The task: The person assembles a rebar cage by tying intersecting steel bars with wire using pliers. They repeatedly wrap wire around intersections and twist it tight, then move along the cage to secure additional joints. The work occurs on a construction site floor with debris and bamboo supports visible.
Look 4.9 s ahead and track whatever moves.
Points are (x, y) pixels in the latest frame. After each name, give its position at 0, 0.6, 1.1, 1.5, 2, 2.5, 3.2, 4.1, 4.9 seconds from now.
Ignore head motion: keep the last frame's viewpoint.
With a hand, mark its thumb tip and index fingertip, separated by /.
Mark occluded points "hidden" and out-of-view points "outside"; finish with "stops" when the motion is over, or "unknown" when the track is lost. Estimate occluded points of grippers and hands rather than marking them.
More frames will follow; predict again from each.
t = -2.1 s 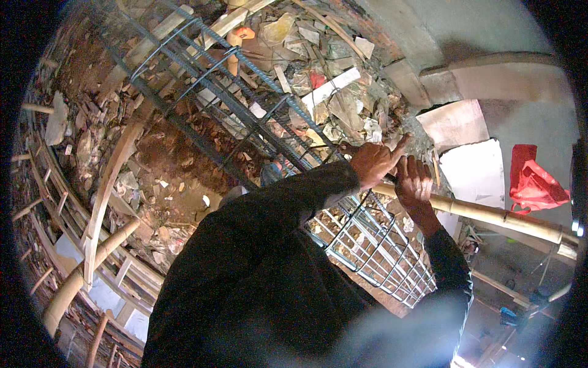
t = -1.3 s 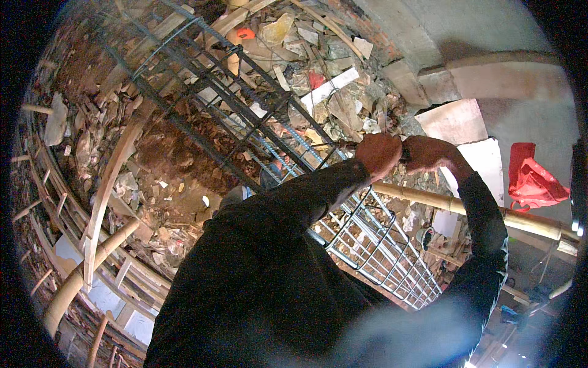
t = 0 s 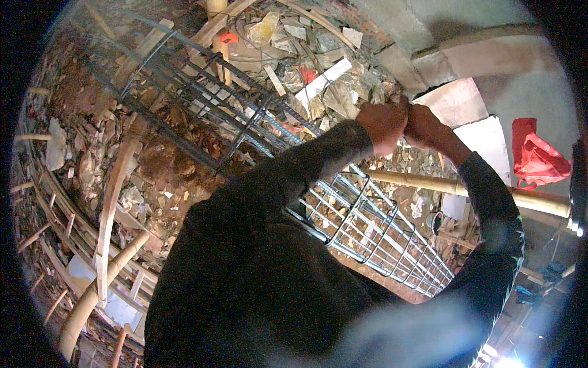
dark metal pliers: hidden (387, 138) (387, 148) (366, 134) (372, 143) (386, 193) (396, 226) (389, 234) (397, 222)
left hand: (389, 140)/(397, 106) (390, 139)/(390, 109) (378, 166)/(394, 134) (381, 152)/(396, 110) (335, 121)/(337, 113) (324, 139)/(328, 131) (321, 141)/(320, 129) (345, 163)/(350, 122) (161, 181)/(156, 176)
right hand: (399, 129)/(400, 123) (398, 136)/(397, 116) (397, 172)/(401, 162) (392, 142)/(394, 123) (388, 165)/(379, 162) (387, 209)/(372, 209) (381, 242)/(399, 245) (381, 252)/(395, 247) (397, 227)/(407, 222)

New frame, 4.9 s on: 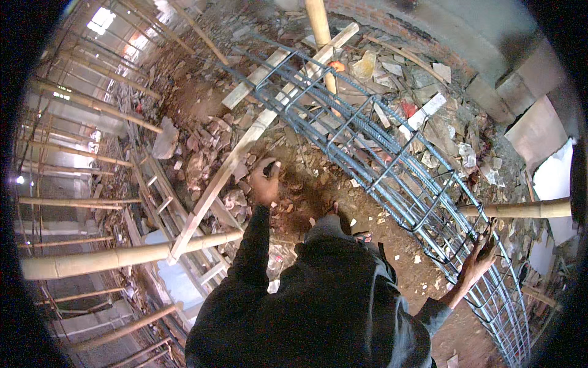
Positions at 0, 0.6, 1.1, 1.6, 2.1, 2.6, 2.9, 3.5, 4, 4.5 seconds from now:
dark metal pliers: (484, 239) (478, 250) (477, 253) (477, 253) (477, 253) (477, 253) (477, 253) hidden hidden hidden
left hand: (277, 164)/(273, 160) (265, 134)/(255, 124) (273, 147)/(264, 138) (317, 225)/(319, 228) (333, 239)/(340, 235) (361, 300)/(365, 295) (343, 327)/(346, 320) (405, 333)/(408, 327) (437, 332)/(440, 324) (434, 342)/(438, 332)
right hand: (482, 237)/(493, 236) (458, 209)/(470, 205) (350, 214)/(353, 205) (347, 243)/(354, 238) (354, 261)/(365, 255) (355, 310)/(361, 311) (343, 324)/(344, 324) (389, 336)/(388, 336) (417, 351)/(416, 350) (432, 356)/(432, 354)

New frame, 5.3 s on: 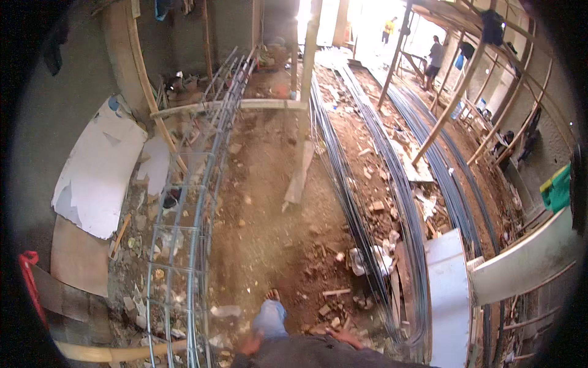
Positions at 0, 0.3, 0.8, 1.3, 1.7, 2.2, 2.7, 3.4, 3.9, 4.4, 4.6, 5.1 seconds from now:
left hand: (263, 331)/(258, 328) (252, 307)/(252, 307) (263, 238)/(262, 251) (327, 161)/(325, 178) (369, 147)/(359, 156) (396, 137)/(388, 141) (410, 133)/(403, 137) (447, 142)/(440, 145) (468, 149)/(462, 150) (477, 152)/(471, 153) (479, 153)/(477, 155) (494, 158)/(491, 159)
right hand: (320, 334)/(324, 331) (335, 301)/(338, 308) (350, 272)/(344, 287) (390, 232)/(382, 246) (400, 213)/(393, 226) (429, 166)/(424, 176) (440, 157)/(437, 166) (468, 163)/(466, 170) (484, 167)/(482, 173) (496, 163)/(495, 168) (499, 160)/(498, 165) (507, 166)/(506, 170)

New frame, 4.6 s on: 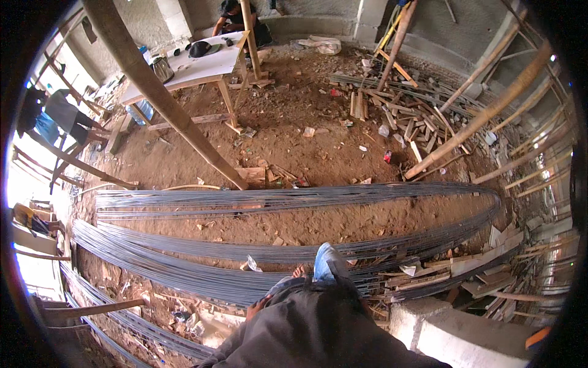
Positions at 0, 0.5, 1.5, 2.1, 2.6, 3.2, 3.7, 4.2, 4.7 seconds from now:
left hand: (271, 306)/(269, 296) (283, 214)/(279, 211) (316, 108)/(312, 123) (306, 83)/(300, 91) (291, 46)/(290, 54) (274, 26)/(273, 30) (275, 26)/(274, 32) (271, 23)/(272, 27) (267, 25)/(264, 30)
right hand: (306, 229)/(315, 231) (313, 144)/(319, 149) (347, 92)/(350, 98) (344, 64)/(348, 68) (294, 15)/(294, 17) (275, 14)/(274, 17) (269, 15)/(266, 20) (264, 14)/(262, 19) (262, 15)/(259, 21)

